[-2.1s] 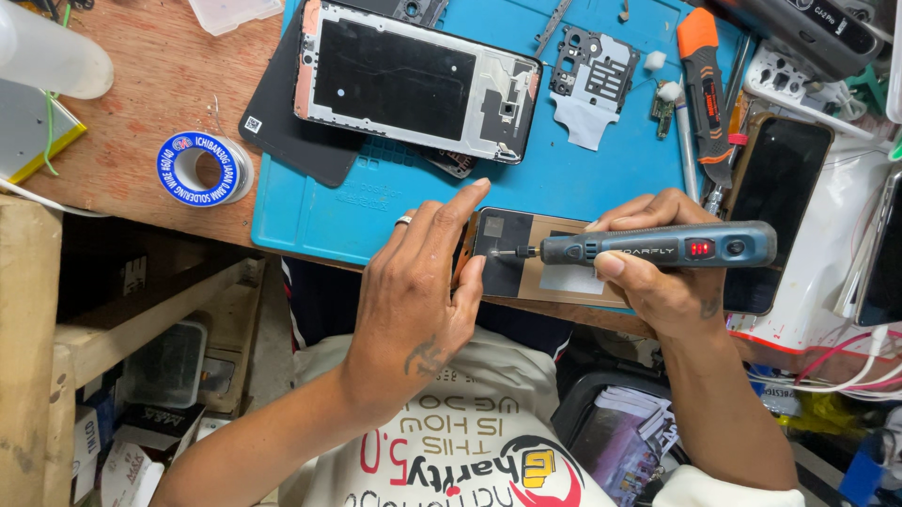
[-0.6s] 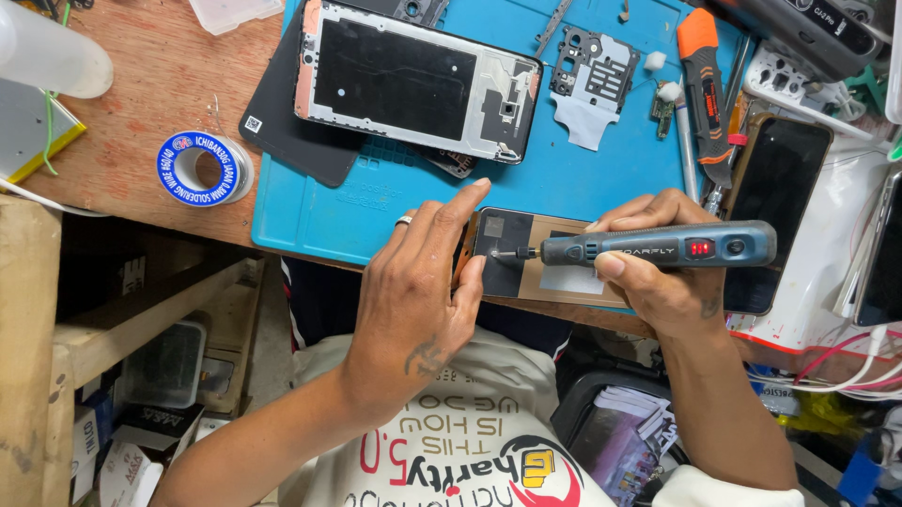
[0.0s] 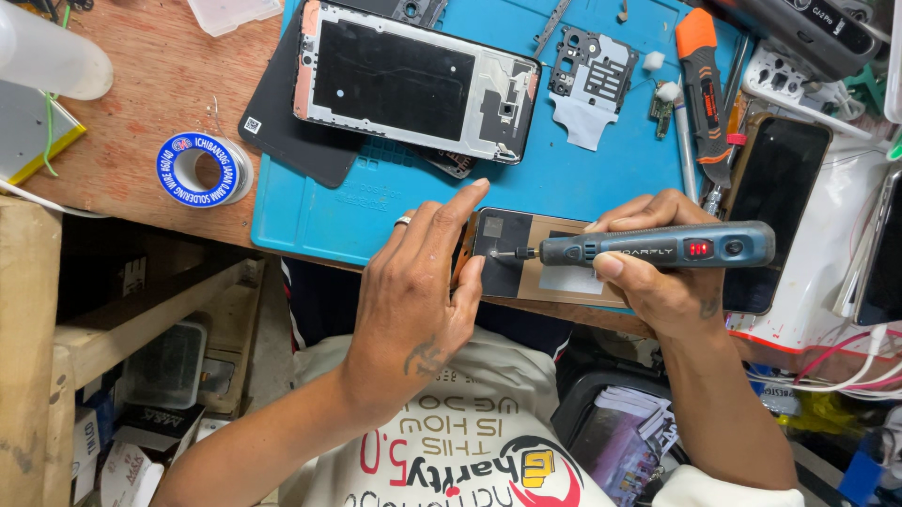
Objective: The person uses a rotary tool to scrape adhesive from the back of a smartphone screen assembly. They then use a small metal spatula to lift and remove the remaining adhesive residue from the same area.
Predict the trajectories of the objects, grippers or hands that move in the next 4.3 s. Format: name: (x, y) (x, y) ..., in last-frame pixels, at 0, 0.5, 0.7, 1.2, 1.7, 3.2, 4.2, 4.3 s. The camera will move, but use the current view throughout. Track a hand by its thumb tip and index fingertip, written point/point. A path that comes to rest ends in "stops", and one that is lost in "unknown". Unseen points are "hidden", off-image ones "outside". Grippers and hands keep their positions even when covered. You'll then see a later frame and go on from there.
blue-grey rotary tool: (650, 246) (650, 247) (654, 246) (650, 247) (650, 247) (650, 248) (886, 405) (893, 389)
right hand: (608, 256)/(628, 235) (608, 256)/(627, 238) (613, 255)/(631, 232) (609, 255)/(628, 234) (607, 256)/(626, 238) (608, 255)/(628, 238) outside outside

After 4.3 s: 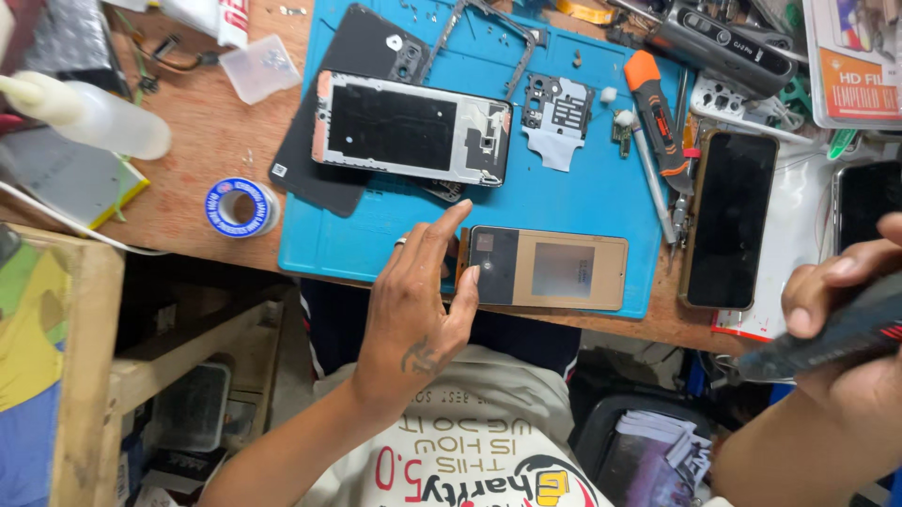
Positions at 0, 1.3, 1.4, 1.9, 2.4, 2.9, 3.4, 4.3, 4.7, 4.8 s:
blue-grey rotary tool: (834, 338) (649, 20) (663, 24) (664, 37) (667, 75) stops
slim silver blade tool (metal spatula): (654, 184) (654, 184) (654, 184) (654, 184) (654, 184) (639, 175) (553, 286) (538, 275) stops
left hand: (470, 273)/(462, 200) (465, 278)/(463, 209) (465, 278)/(464, 210) (468, 279)/(466, 211) (462, 278)/(461, 211) (457, 273)/(460, 209) (488, 327)/(478, 212) (486, 321)/(489, 204) stops
right hand: outside/(848, 262) (620, 53)/outside (635, 64)/(665, 10) (631, 76)/(668, 7) (643, 200)/(662, 190) (654, 209)/(662, 184) (590, 304)/(583, 274) (550, 293)/(549, 267) stops

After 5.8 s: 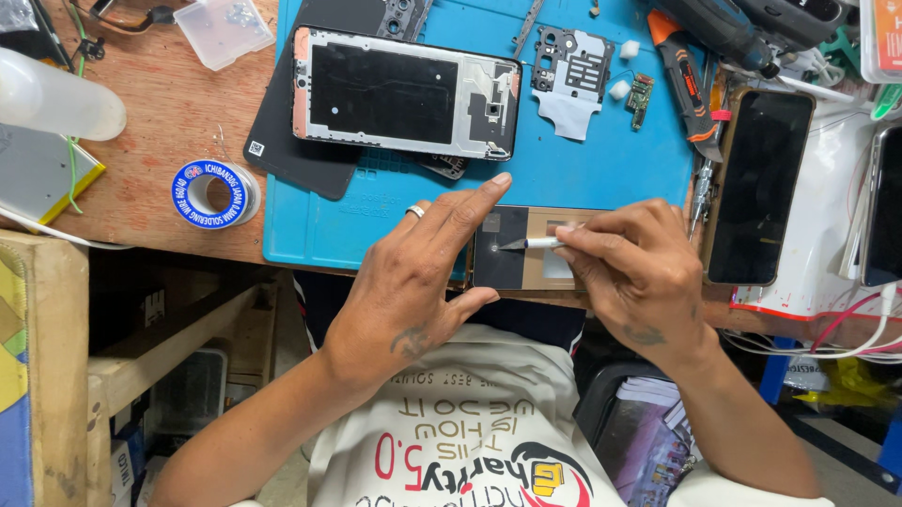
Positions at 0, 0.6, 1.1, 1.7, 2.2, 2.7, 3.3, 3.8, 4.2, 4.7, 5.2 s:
slim silver blade tool (metal spatula): (547, 242) (535, 231) (533, 230) (534, 227) (531, 226) (522, 224) (517, 216) (514, 218) (516, 219) (523, 227) (523, 229)
right hand: (563, 249)/(562, 231) (562, 242)/(549, 216) (560, 240)/(546, 216) (560, 238)/(547, 216) (570, 239)/(546, 219) (573, 239)/(544, 219) (566, 230)/(537, 214) (573, 227)/(537, 216) (559, 228)/(539, 213) (564, 230)/(544, 220) (569, 230)/(546, 220)

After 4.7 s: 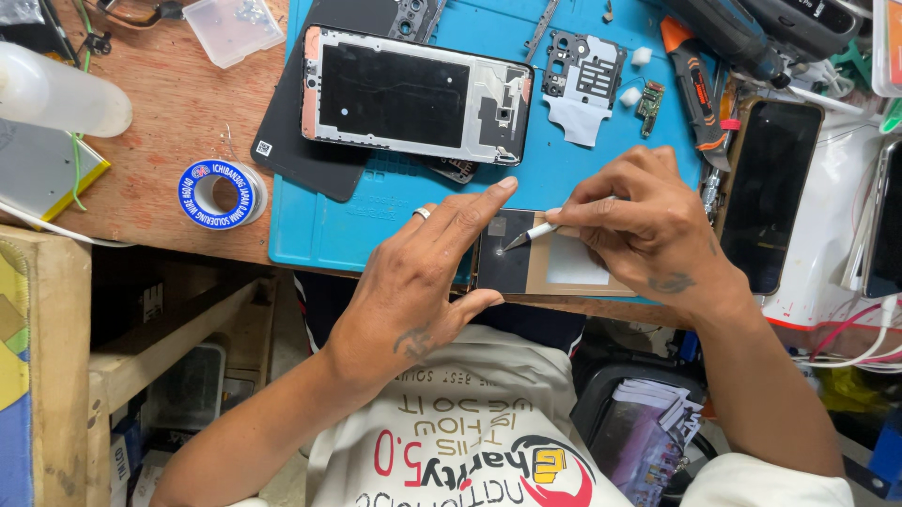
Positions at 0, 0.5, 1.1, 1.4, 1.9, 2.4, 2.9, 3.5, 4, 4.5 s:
slim silver blade tool (metal spatula): (544, 230) (543, 230) (580, 256) (547, 270) (542, 270) (540, 272) (534, 278) stops
right hand: (572, 232)/(552, 222) (576, 233)/(554, 222) (614, 272)/(594, 240) (580, 295)/(562, 264) (572, 291)/(554, 258) (562, 296)/(553, 263) (548, 302)/(549, 275) (545, 305)/(544, 282) stops

